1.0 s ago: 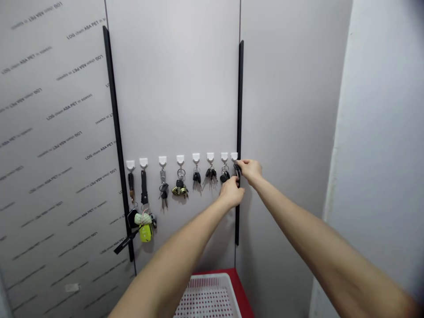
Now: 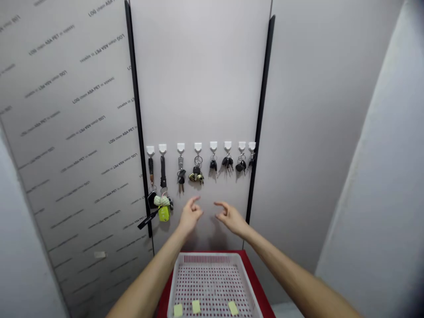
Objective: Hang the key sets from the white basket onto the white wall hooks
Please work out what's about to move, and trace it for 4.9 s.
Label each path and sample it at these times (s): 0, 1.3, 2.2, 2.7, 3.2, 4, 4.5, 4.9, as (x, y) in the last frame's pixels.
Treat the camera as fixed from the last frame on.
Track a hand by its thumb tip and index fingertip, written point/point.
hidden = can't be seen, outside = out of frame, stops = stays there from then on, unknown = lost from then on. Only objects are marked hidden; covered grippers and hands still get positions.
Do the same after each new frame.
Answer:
black car key fob with brown strap: (152, 185) (153, 171) (132, 175) (129, 174) (129, 164) (194, 266) stops
key set with neon green tag and bow: (164, 203) (164, 204) (150, 185) (145, 183) (142, 168) (209, 272) stops
black keys with silver clip: (181, 176) (178, 172) (193, 207) (208, 237) (215, 247) (224, 276) stops
key set with yellow-black charm: (196, 174) (196, 174) (196, 174) (196, 174) (196, 174) (196, 174) (195, 161) (191, 141)
small black key set: (213, 166) (213, 166) (213, 166) (213, 166) (213, 166) (213, 164) (216, 144) (211, 202)
left hand: (202, 211)/(200, 197) (165, 184)/(160, 180) (159, 155)/(151, 163) (156, 152)/(152, 160) (141, 140)/(146, 151) (199, 204)/(196, 196) (196, 154)/(198, 156) (187, 134)/(189, 135)
right hand: (219, 211)/(215, 201) (173, 171)/(178, 167) (188, 196)/(193, 200) (202, 226)/(207, 230) (209, 235)/(215, 240) (210, 168)/(215, 162) (215, 147)/(215, 149) (214, 208)/(211, 209)

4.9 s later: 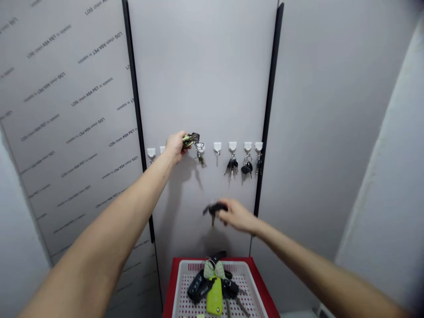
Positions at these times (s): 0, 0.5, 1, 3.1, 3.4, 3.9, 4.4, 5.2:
key set with yellow-black charm: (193, 143) (207, 147) (214, 236) hidden hidden hidden hidden hidden
small black key set: (215, 209) (207, 310) hidden hidden hidden hidden hidden hidden
bunch of several black keys: (232, 165) (232, 165) (237, 159) (231, 154) (232, 149) (216, 229) (241, 282) (241, 282)
left hand: (188, 136)/(191, 137) (207, 133)/(208, 130) (214, 219)/(216, 216) (197, 297)/(203, 297) (201, 260)/(204, 260) (203, 233)/(202, 228) unknown
right hand: (219, 215)/(216, 216) (237, 174)/(236, 167) (238, 153)/(237, 152) (234, 142)/(234, 140) (238, 134)/(235, 132) (220, 206)/(218, 206) (247, 166)/(251, 161) (258, 165)/(261, 166)

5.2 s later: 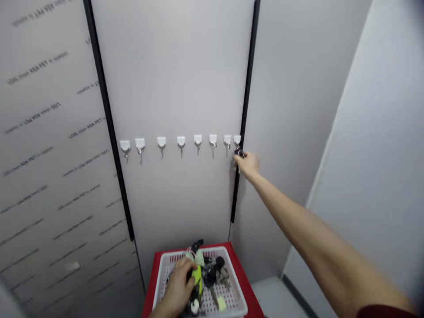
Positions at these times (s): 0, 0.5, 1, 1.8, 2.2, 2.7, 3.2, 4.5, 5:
black car key fob with brown strap: hidden hidden hidden (186, 270) (176, 234) (175, 272) (166, 300) hidden (165, 246)
key set with neon green tag and bow: (197, 271) (197, 271) (197, 271) (204, 276) (194, 233) (193, 273) (187, 302) (192, 269) (203, 258)
slim black key set: (239, 155) (224, 166) hidden hidden hidden hidden hidden hidden hidden
white perforated plastic basket: (199, 284) (199, 284) (199, 284) (203, 285) (191, 238) (197, 276) (198, 272) stops
left hand: (189, 278)/(197, 270) (185, 257)/(190, 251) (203, 249)/(207, 238) (171, 278)/(170, 266) (156, 243)/(159, 241) (159, 286)/(162, 279) (171, 193)/(177, 221) (178, 279)/(182, 267) (167, 247)/(169, 241)
right hand: (236, 155)/(239, 156) (227, 167)/(226, 166) (219, 242)/(217, 244) (234, 271)/(232, 266) (225, 226)/(226, 230) (227, 261)/(227, 264) (197, 187)/(193, 214) (193, 255)/(192, 258) (204, 247)/(204, 254)

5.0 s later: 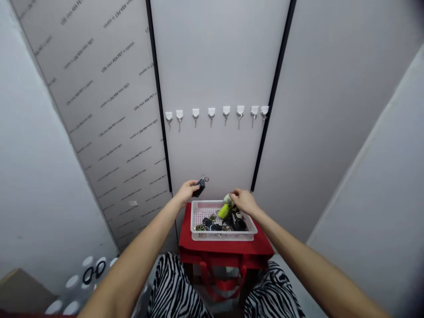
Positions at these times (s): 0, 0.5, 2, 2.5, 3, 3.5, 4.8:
black car key fob with brown strap: (200, 186) (204, 186) (173, 151) stops
key set with neon green tag and bow: (226, 208) (220, 210) (220, 210) (220, 210) (220, 209) (220, 215) (207, 205)
left hand: (201, 188)/(202, 185) (202, 193)/(203, 190) (171, 160)/(171, 156) (178, 182)/(180, 177) (210, 213)/(209, 199) (214, 216)/(214, 215) (204, 188)/(208, 193)
right hand: (228, 194)/(228, 199) (209, 172)/(212, 168) (169, 132)/(169, 132) (210, 181)/(209, 183) (228, 207)/(222, 199) (226, 201)/(225, 196) (205, 193)/(200, 192)

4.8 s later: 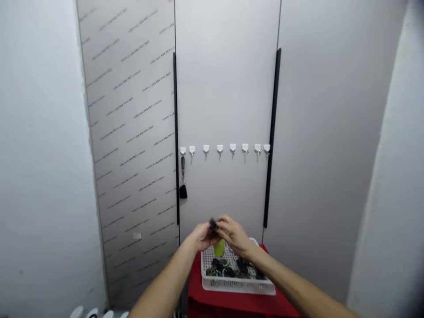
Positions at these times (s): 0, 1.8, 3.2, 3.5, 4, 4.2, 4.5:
key set with neon green tag and bow: (219, 242) (195, 191) stops
black keys with silver clip: hidden hidden hidden (239, 255) (234, 245) (229, 245) (219, 235)
right hand: (218, 228)/(212, 227) (192, 161)/(192, 158) (236, 263)/(237, 260) (237, 250)/(237, 254) (237, 238)/(235, 242) (227, 238)/(225, 239) (222, 228)/(218, 228)

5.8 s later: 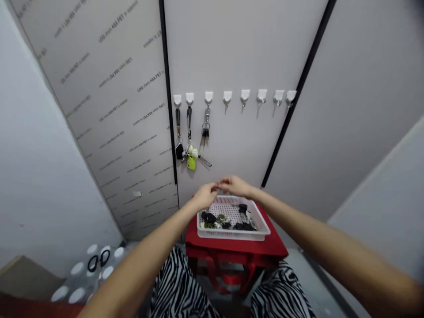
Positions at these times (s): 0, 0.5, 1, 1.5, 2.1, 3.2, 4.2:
key set with yellow-black charm: (221, 220) (220, 222) (224, 222) (230, 222) (224, 200) (225, 119) (221, 128)
left hand: (215, 195)/(218, 191) (214, 230)/(213, 222) (208, 201)/(207, 203) (221, 207)/(221, 203) (226, 185)/(224, 190) (226, 129)/(229, 121) (217, 230)/(221, 222)
right hand: (219, 187)/(216, 189) (222, 231)/(221, 230) (231, 216)/(229, 219) (238, 205)/(236, 209) (237, 189)/(234, 190) (229, 108)/(224, 113) (248, 238)/(243, 231)

